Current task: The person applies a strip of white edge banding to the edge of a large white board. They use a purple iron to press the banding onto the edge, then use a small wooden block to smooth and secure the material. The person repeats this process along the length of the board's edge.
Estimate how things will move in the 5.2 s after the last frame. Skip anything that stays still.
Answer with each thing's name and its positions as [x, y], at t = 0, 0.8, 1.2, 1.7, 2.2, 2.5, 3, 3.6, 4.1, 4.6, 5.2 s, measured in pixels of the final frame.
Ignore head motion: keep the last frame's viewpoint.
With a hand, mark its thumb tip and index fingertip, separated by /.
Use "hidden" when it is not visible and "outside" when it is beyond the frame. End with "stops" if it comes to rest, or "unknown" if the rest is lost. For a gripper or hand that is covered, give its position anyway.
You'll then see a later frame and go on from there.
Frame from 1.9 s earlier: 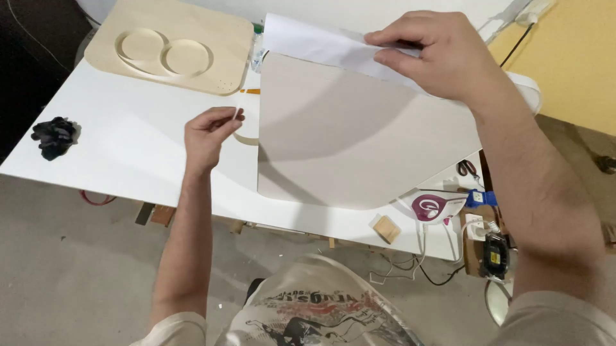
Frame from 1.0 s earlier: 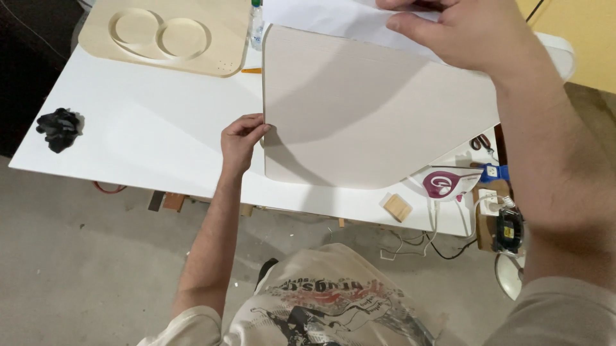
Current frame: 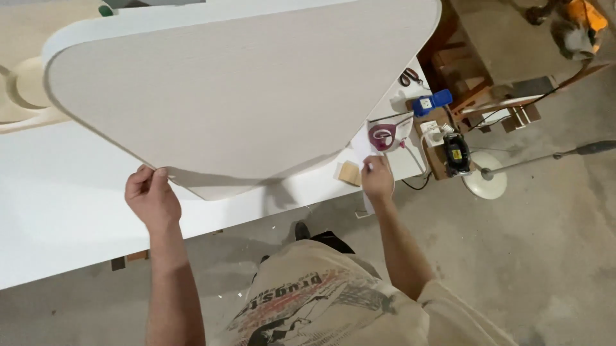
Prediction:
large white board: [250, 96] [230, 90] [275, 87] [228, 133] [218, 144] [213, 141] [211, 140] [213, 142] [227, 146] [275, 146] [284, 144]
white edge banding strip: [111, 144] [82, 147] [238, 10] [264, 66] [240, 77] [231, 72] [226, 74] [231, 82] [247, 90] [308, 76] [331, 80]
folded white paper sheet: [364, 149] [351, 110] [351, 110] [351, 110] [351, 110] [351, 110] [351, 110] [351, 110] [351, 110] [351, 110] [357, 101]
left hand: [161, 171]/[148, 172] [152, 180]/[141, 181] [208, 65]/[202, 57] [240, 83]/[242, 87] [214, 97]/[217, 92] [206, 90]/[210, 84] [203, 91]/[207, 86] [210, 99]/[213, 94] [218, 111]/[221, 105] [312, 89]/[305, 76] [325, 90]/[324, 83]
right hand: [367, 161]/[367, 159] [336, 138]/[344, 127] [279, 149]/[276, 155] [232, 184]/[225, 196] [225, 192]/[222, 201] [224, 191]/[219, 201] [222, 188]/[220, 202] [228, 192]/[229, 195] [343, 74]/[345, 55] [340, 79]/[340, 69] [338, 118]/[338, 108]

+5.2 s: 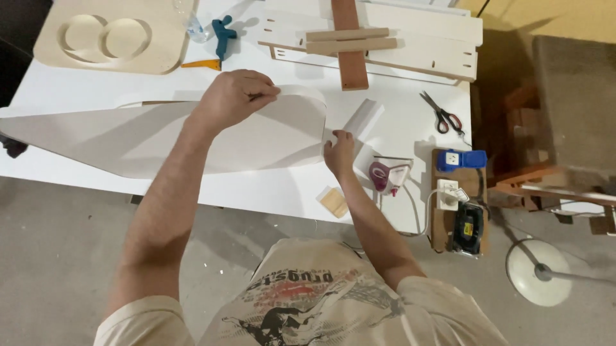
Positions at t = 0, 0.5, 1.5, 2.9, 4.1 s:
large white board: [207, 137] [179, 140] [177, 141] [184, 132] [154, 139]
white edge banding strip: [284, 91] [193, 98] [194, 94] [214, 87] [189, 93]
folded white paper sheet: [358, 127] [346, 127] [323, 90] [315, 85] [325, 84]
purple and white iron: [387, 175] [387, 175] [387, 175] [388, 169] [363, 118]
left hand: [274, 99]/[276, 92] [273, 100]/[276, 94] [281, 104]/[282, 88] [308, 96]/[295, 69] [290, 97]/[295, 91]
right hand: [332, 138]/[338, 128] [343, 138]/[353, 132] [329, 113]/[332, 106] [382, 179]/[391, 176] [372, 99]/[370, 103]

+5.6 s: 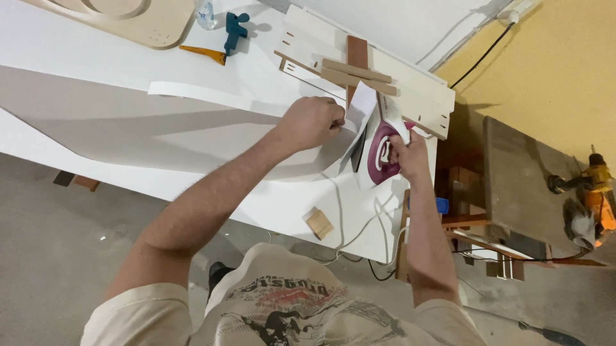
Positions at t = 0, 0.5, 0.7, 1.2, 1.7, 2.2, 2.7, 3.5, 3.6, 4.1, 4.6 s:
folded white paper sheet: [356, 117] [366, 118] [356, 119] [345, 133] [343, 133] [343, 130] [346, 130] [365, 111] [366, 111] [346, 126] [347, 126]
right hand: [393, 136]/[394, 142] [396, 141]/[394, 143] [394, 139]/[397, 142] [386, 134]/[404, 135] [384, 141]/[402, 130] [383, 139]/[404, 137] [383, 136]/[403, 137] [387, 141]/[386, 144] [387, 140]/[387, 144] [386, 132]/[401, 135] [382, 133]/[397, 137]

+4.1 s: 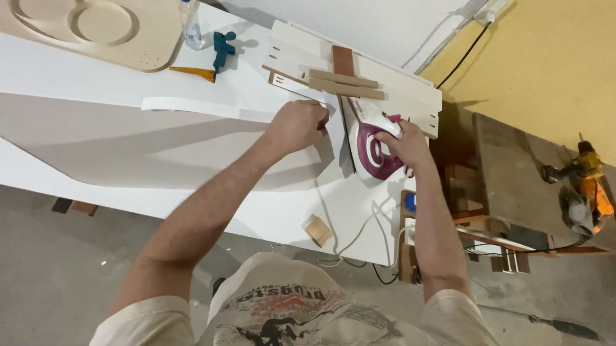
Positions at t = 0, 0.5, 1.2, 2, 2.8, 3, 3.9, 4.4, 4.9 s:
left hand: [321, 132]/[318, 130] [319, 131]/[317, 129] [306, 132]/[309, 129] [304, 132]/[307, 128] stops
right hand: [376, 135]/[390, 137] [372, 136]/[387, 140] [376, 140]/[388, 127] [369, 141]/[387, 117] [373, 143]/[388, 130] [370, 146]/[389, 124] [370, 142]/[389, 115] [373, 141]/[384, 131] [372, 144]/[386, 123]

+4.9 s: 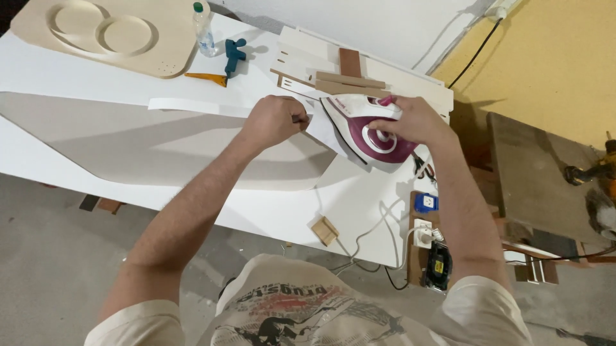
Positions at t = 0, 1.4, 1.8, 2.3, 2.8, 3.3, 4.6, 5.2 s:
large white board: [171, 144] [159, 147] [157, 150] [157, 149] [159, 150] [162, 148] [202, 141] [202, 142]
white edge banding strip: [221, 110] [206, 112] [207, 114] [208, 113] [208, 115] [209, 113] [219, 109] [219, 107]
folded white paper sheet: [322, 131] [311, 131] [309, 133] [309, 134] [309, 135] [332, 166] stops
purple and white iron: [369, 132] [344, 132] [340, 133] [345, 132] [346, 135] [359, 144] [383, 176] [383, 179]
left hand: [302, 127]/[303, 122] [291, 130]/[292, 126] [290, 129]/[294, 125] [290, 130]/[294, 126] [290, 131]/[293, 127] [292, 129]/[292, 126] [293, 125]/[290, 122] [294, 122]/[288, 123]
right hand: [368, 137]/[384, 118] [355, 137]/[376, 120] [345, 136]/[368, 104] [343, 135]/[367, 104] [342, 137]/[369, 109] [362, 139]/[376, 139] [360, 181]/[369, 175] [377, 190]/[380, 189]

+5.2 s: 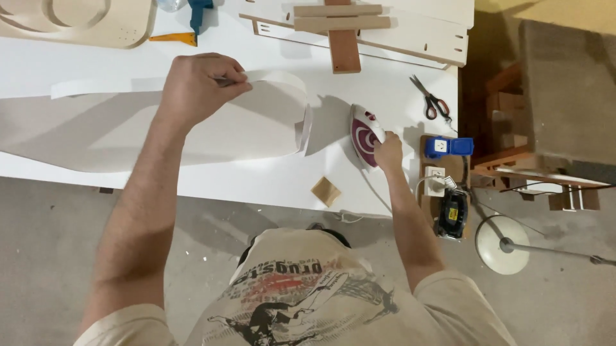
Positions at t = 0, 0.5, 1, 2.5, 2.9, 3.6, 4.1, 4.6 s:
large white board: [140, 130] [136, 132] [132, 134] [127, 130] [131, 128] [124, 137] stops
white edge banding strip: [149, 85] [151, 87] [148, 84] [152, 87] [156, 88] [156, 98] stops
purple and white iron: [368, 137] [385, 154] [376, 157] stops
small wooden block: [325, 191] [325, 191] [322, 183] [301, 80] [317, 101] [306, 82] [316, 102] [285, 86]
left hand: [248, 87]/[241, 88] [248, 86]/[242, 88] [247, 86]/[240, 86] [247, 91]/[246, 87] [246, 93]/[245, 89] [251, 100]/[249, 96] stops
right hand: [378, 142]/[382, 140] [380, 161]/[388, 156] [316, 194]/[329, 174] [299, 108]/[293, 64] [312, 118]/[311, 85] [303, 104]/[295, 68] [313, 118]/[308, 88] [288, 114]/[273, 74]

